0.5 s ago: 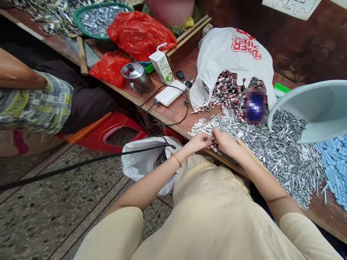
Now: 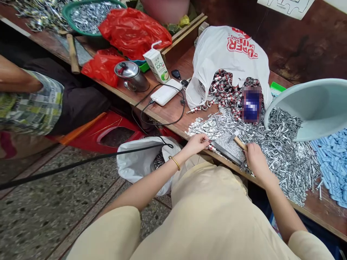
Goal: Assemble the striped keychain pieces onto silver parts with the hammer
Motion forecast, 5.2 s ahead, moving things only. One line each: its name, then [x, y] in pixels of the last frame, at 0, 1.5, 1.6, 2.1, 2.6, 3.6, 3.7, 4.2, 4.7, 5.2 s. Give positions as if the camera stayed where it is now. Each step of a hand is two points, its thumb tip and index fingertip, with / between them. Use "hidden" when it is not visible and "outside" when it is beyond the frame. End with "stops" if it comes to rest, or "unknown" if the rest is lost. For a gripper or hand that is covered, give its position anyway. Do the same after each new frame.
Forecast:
small hammer with wooden handle: [249, 153] [252, 165] [252, 163] [250, 162] [260, 155] [257, 158] stops
red striped keychain piece: [211, 147] [213, 148] [212, 146] [212, 149] [218, 140] [219, 144] [220, 146] stops
small silver metal part: hidden hidden hidden hidden hidden hidden [261, 141] [226, 146] stops
left hand: [210, 144]/[208, 144] [210, 145]/[213, 140] [209, 145]/[212, 140] [209, 145]/[209, 141] [214, 141]/[217, 140] [217, 146]/[220, 146] stops
right hand: [247, 151]/[246, 150] [237, 158]/[226, 145] [235, 158]/[224, 145] [233, 157]/[222, 144] [249, 149]/[242, 141] [264, 142]/[260, 142] [264, 141]/[260, 141] [228, 144]/[226, 147] [224, 144]/[221, 147] [224, 144]/[222, 147]

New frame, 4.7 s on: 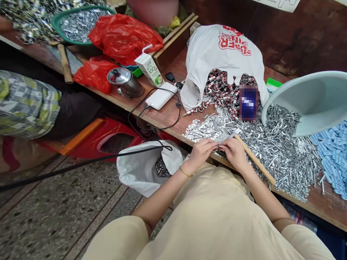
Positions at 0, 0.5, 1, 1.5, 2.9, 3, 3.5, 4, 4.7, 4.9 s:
red striped keychain piece: [219, 147] [219, 148] [220, 148] [219, 148] [225, 150] [225, 152] [213, 149] [209, 146] [211, 148] [213, 149]
small silver metal part: hidden hidden hidden hidden hidden hidden [256, 139] [219, 143] [218, 146] [220, 147]
left hand: [215, 147]/[219, 145] [217, 147]/[219, 146] [218, 146]/[219, 146] [217, 145]/[220, 145] [224, 149]/[226, 149] [224, 150]/[225, 150] [213, 146]/[211, 145] [210, 145]/[206, 145] [214, 144]/[212, 146] [215, 147]/[214, 149]

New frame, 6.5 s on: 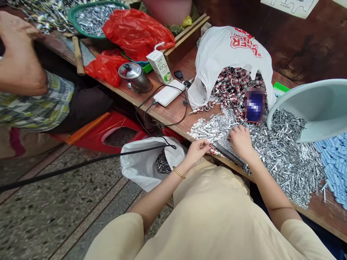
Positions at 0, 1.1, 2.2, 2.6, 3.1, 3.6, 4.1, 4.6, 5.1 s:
small hammer with wooden handle: [256, 159] [256, 159] [256, 159] [256, 159] [261, 158] [249, 164] [247, 165] [252, 167] [253, 168]
right hand: [230, 137]/[230, 138] [217, 143]/[214, 144] [216, 141]/[212, 142] [214, 141]/[213, 143] [250, 151]/[249, 150] [236, 158]/[227, 146] stops

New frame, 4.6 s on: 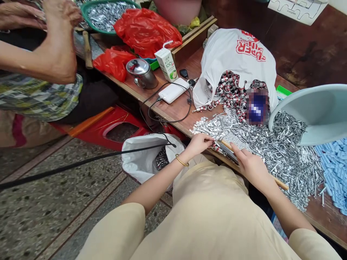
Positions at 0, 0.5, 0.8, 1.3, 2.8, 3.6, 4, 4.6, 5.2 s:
small hammer with wooden handle: [254, 165] [255, 165] [260, 161] [277, 153] stops
red striped keychain piece: [216, 146] [216, 147] [214, 148] [229, 149] [228, 145] [227, 147] [227, 148] [231, 149] [221, 150]
small silver metal part: hidden hidden hidden hidden [260, 136] [233, 145] [233, 145] [235, 150] hidden
left hand: [211, 143]/[215, 142] [212, 143]/[215, 142] [210, 142]/[216, 143] [223, 146]/[230, 144] [224, 144]/[226, 144] [223, 146]/[225, 145] [224, 144]/[228, 145] [229, 149]/[233, 150] [219, 147]/[217, 148]
right hand: [238, 157]/[230, 144] [237, 158]/[229, 145] [248, 154]/[242, 144] [234, 155]/[228, 148] [260, 138]/[257, 137] [229, 146]/[231, 145] [230, 147]/[232, 142] [234, 151]/[232, 150] [266, 139]/[261, 139]

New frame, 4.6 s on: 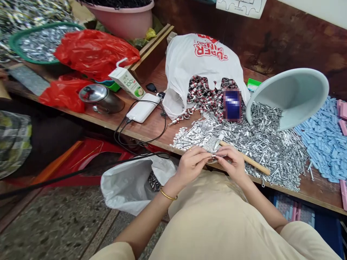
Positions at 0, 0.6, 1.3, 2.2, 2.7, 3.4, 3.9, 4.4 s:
small hammer with wooden handle: [245, 157] [245, 157] hidden hidden hidden [248, 155] [232, 165] [234, 166]
red striped keychain piece: [213, 157] [207, 158] [198, 153] [198, 153] [198, 151] [200, 153] [200, 154] [199, 156]
left hand: [211, 158]/[215, 158] [204, 156]/[203, 157] [198, 152]/[195, 153] [197, 151]/[195, 153] [197, 152]/[195, 153] [197, 152]/[196, 154] [196, 152]/[196, 154] [194, 153]/[197, 156]
right hand: [216, 158]/[214, 158] [250, 133]/[245, 135] [212, 147]/[208, 152] [199, 149]/[198, 149] [201, 148]/[200, 148] [237, 151]/[237, 149] [227, 161]/[211, 152] [226, 161]/[211, 151]

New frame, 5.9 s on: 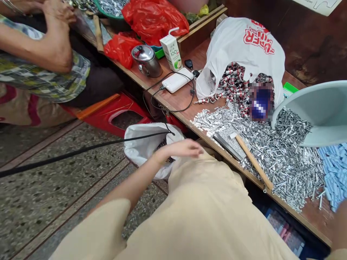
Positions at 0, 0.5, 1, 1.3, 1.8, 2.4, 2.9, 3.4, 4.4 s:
red striped keychain piece: hidden [220, 93] [215, 120] [218, 132] [219, 134] [215, 132] [214, 133] [218, 134] [221, 138]
small silver metal part: hidden hidden hidden hidden [265, 136] [219, 131] [218, 132] [222, 133] [224, 137]
left hand: [199, 153]/[198, 154] [227, 96]/[226, 95] [216, 122]/[220, 118] [217, 133]/[219, 132] [216, 134]/[217, 135] [213, 131]/[216, 132] [213, 130]/[216, 131] [215, 132]/[218, 133] [217, 138]/[223, 138]

